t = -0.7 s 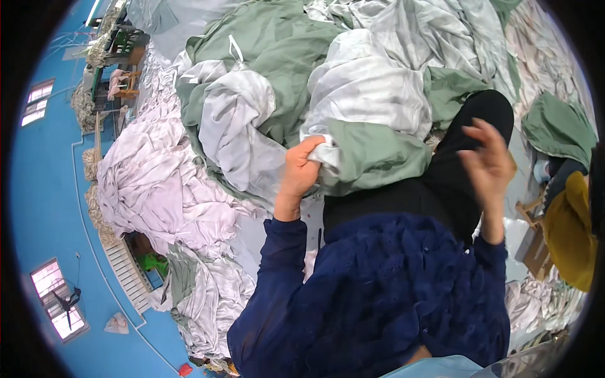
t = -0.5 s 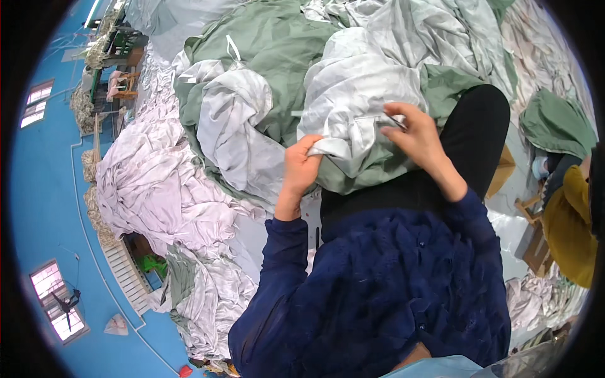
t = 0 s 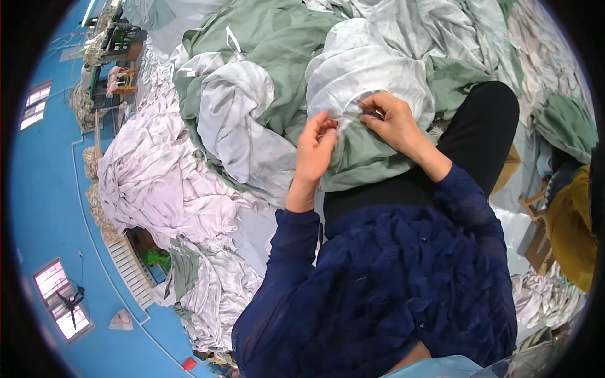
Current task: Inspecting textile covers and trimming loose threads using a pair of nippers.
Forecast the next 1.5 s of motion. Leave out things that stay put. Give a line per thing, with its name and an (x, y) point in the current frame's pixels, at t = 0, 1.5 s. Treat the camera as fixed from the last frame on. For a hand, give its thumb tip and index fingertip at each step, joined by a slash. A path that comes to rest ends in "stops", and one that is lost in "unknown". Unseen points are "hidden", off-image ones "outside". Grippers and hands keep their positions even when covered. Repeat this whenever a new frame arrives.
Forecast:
green and white textile cover: (367, 112) (428, 78)
left hand: (337, 132)/(329, 115) (354, 141)/(352, 131)
right hand: (366, 117)/(366, 104) (556, 57)/(554, 57)

